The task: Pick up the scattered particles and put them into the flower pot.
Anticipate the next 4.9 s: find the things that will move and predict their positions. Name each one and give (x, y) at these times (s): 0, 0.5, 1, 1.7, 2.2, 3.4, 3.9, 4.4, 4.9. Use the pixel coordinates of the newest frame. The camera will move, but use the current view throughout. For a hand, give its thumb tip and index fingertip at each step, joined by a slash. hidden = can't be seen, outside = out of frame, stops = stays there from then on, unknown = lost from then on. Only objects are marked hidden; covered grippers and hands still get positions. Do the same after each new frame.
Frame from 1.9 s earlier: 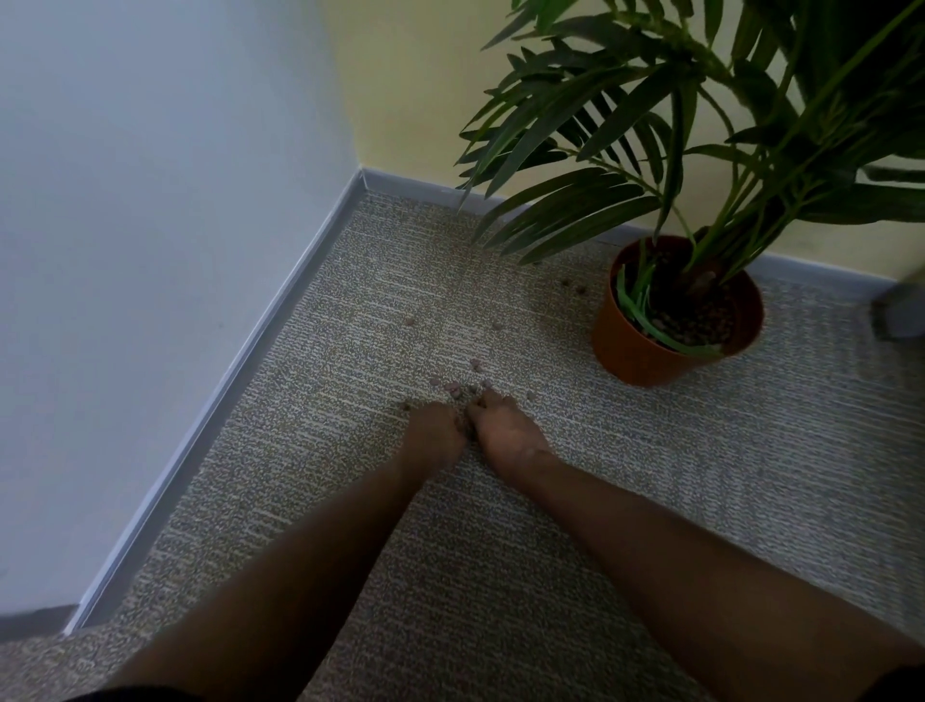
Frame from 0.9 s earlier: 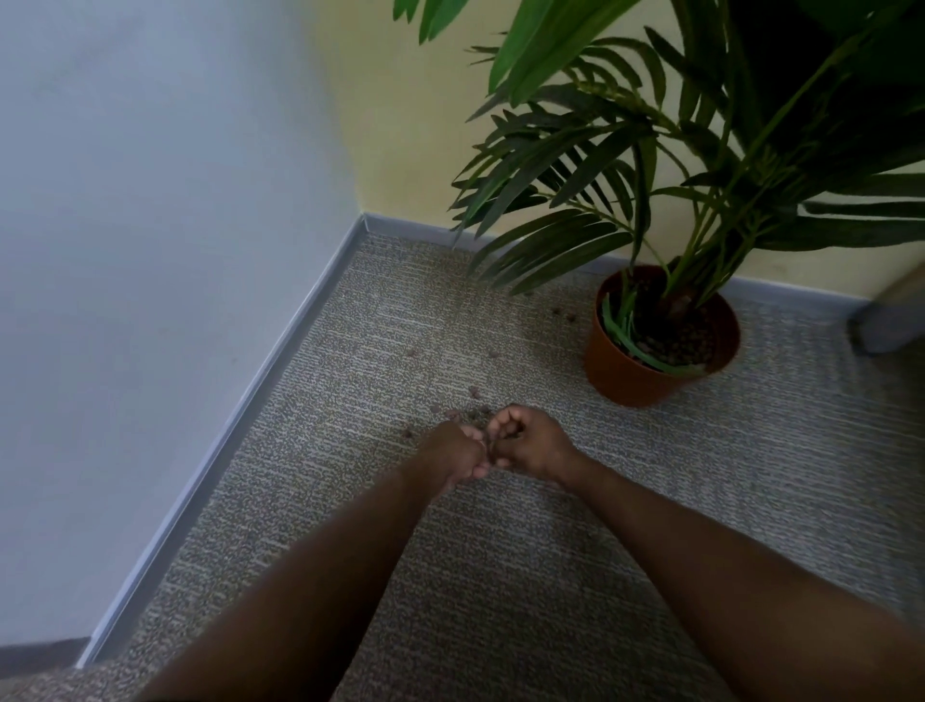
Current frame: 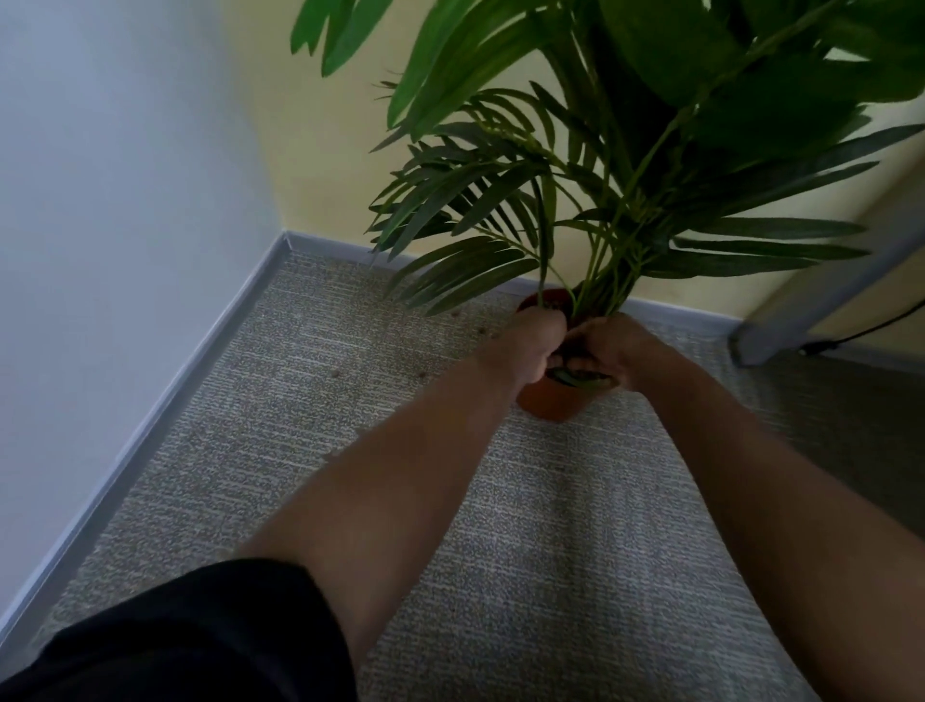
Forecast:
handful of brown clay pebbles: hidden hidden (415, 472) (411, 468) (434, 469) (453, 446) (502, 393) hidden hidden
left hand: (565, 318)/(572, 320) (512, 327)/(523, 332) (357, 487)/(360, 472) (394, 491)/(392, 483) (352, 483)/(362, 482) (333, 468)/(329, 467) (498, 393)/(502, 391) (549, 351)/(557, 346) (449, 364)/(463, 361)
right hand: (567, 342)/(561, 334) (575, 335)/(563, 332) (453, 445)/(442, 445) (428, 469)/(421, 468) (439, 477)/(432, 477) (448, 456)/(448, 457) (493, 377)/(488, 379) (578, 366)/(579, 349) (516, 358)/(510, 360)

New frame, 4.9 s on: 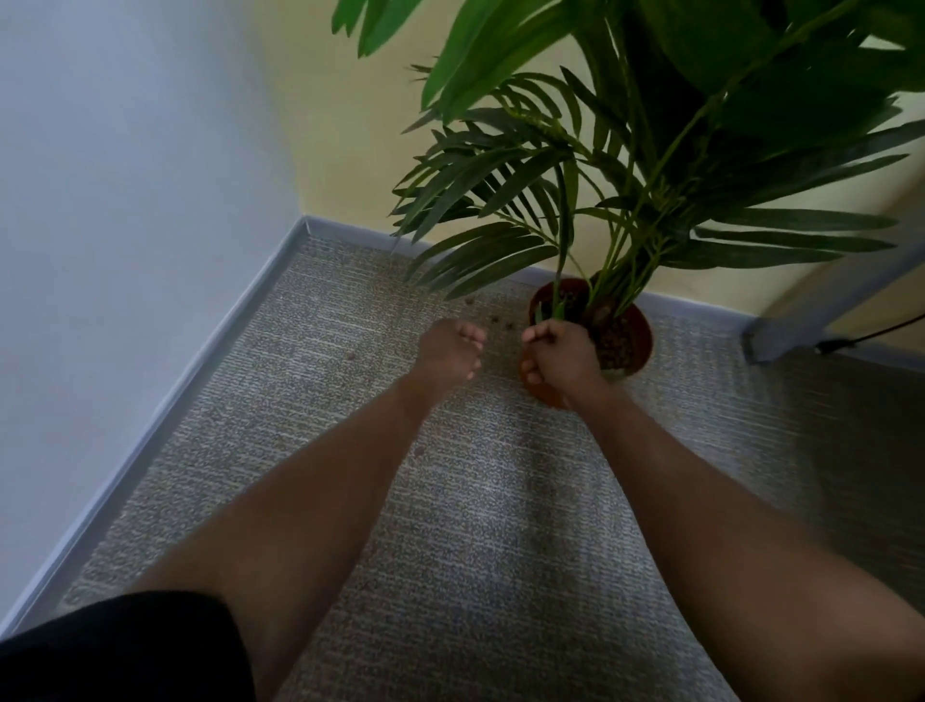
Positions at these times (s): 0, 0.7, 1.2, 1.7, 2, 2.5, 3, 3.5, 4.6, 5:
handful of brown clay pebbles: (406, 413) (411, 410) (401, 415) (396, 437) (397, 441) (409, 448) (424, 458) (475, 423) hidden hidden
left hand: (464, 349)/(477, 346) (377, 431)/(392, 395) (388, 428)/(406, 409) (385, 438)/(391, 435) (379, 443)/(386, 440) (378, 469)/(381, 454) (356, 491)/(363, 488) (403, 471)/(406, 479) (555, 337)/(561, 328) (440, 459)/(446, 457)
right hand: (530, 344)/(523, 346) (420, 420)/(423, 386) (406, 423)/(399, 400) (407, 446)/(406, 440) (411, 446)/(405, 440) (419, 454)/(412, 448) (433, 469)/(423, 469) (466, 433)/(458, 431) (614, 347)/(604, 333) (504, 468)/(495, 474)

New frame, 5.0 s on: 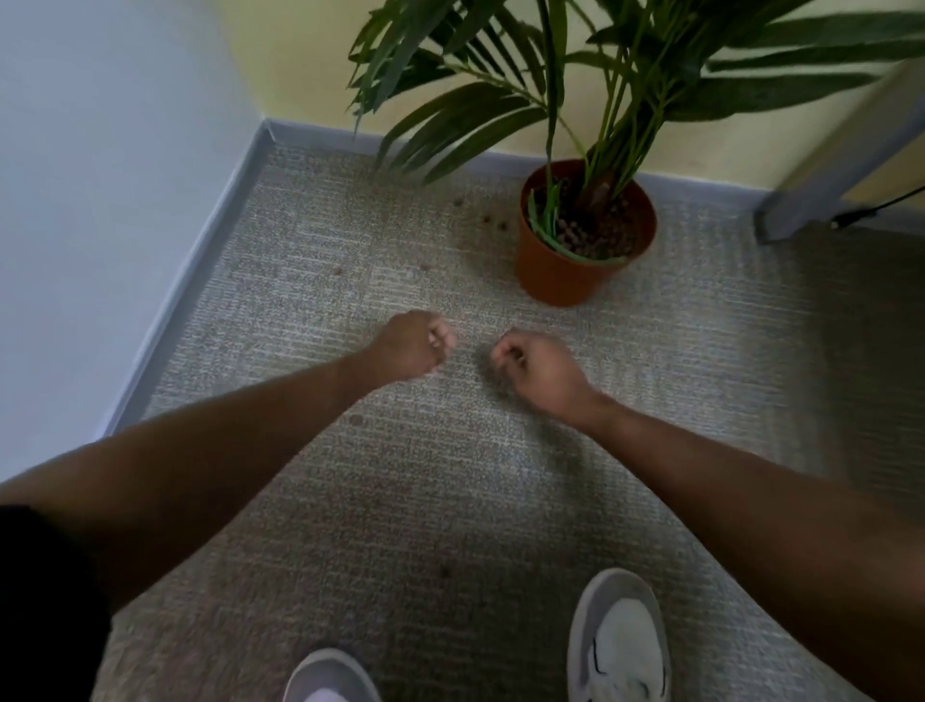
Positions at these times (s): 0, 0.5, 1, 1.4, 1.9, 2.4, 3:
brown clay pebble: (445, 572) (442, 546) (426, 545) (447, 332) (440, 254) hidden hidden
brown clay pebble: (338, 271) (338, 271) (338, 271) (338, 271) (334, 260) (329, 251) hidden
left hand: (439, 361)/(445, 359) (356, 436)/(367, 410) (358, 408)/(363, 395) (379, 348)/(374, 342) (336, 273)/(334, 260) (335, 267)/(331, 264) (472, 278)/(465, 293)
right hand: (504, 364)/(495, 371) (431, 582)/(441, 554) (426, 544)/(428, 538) (428, 338)/(426, 343) (436, 262)/(425, 263) (423, 265)/(419, 267) (470, 298)/(451, 295)

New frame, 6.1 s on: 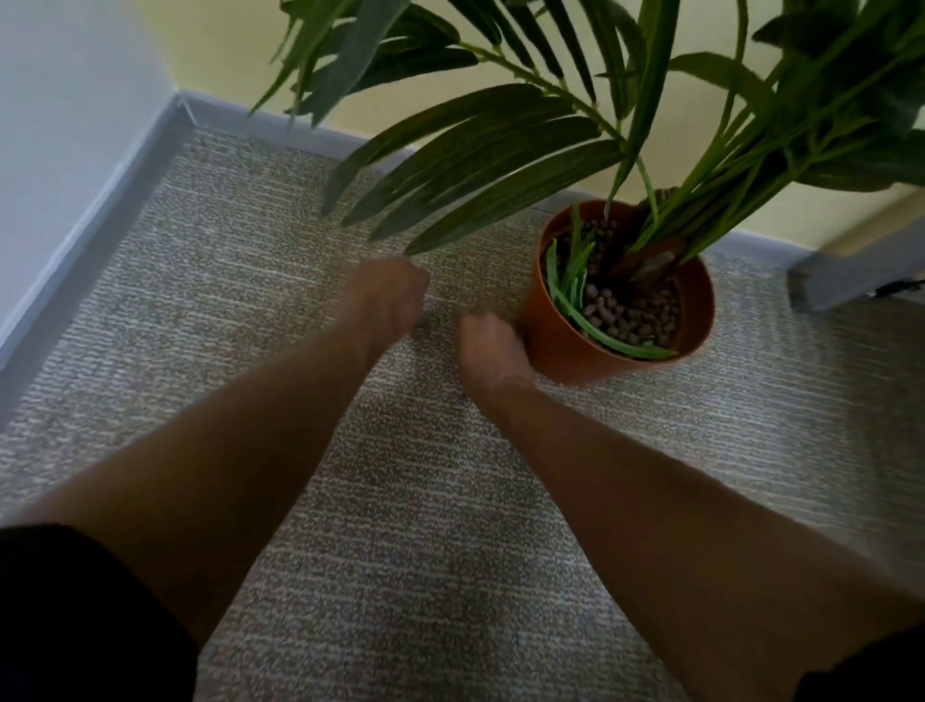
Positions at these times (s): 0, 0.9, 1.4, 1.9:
left hand: (409, 278)/(404, 279) (523, 321)/(492, 349) (582, 329)/(577, 314) (416, 360)/(416, 350)
right hand: (479, 327)/(465, 329) (500, 351)/(483, 353) (587, 309)/(567, 297) (661, 271)/(656, 261)

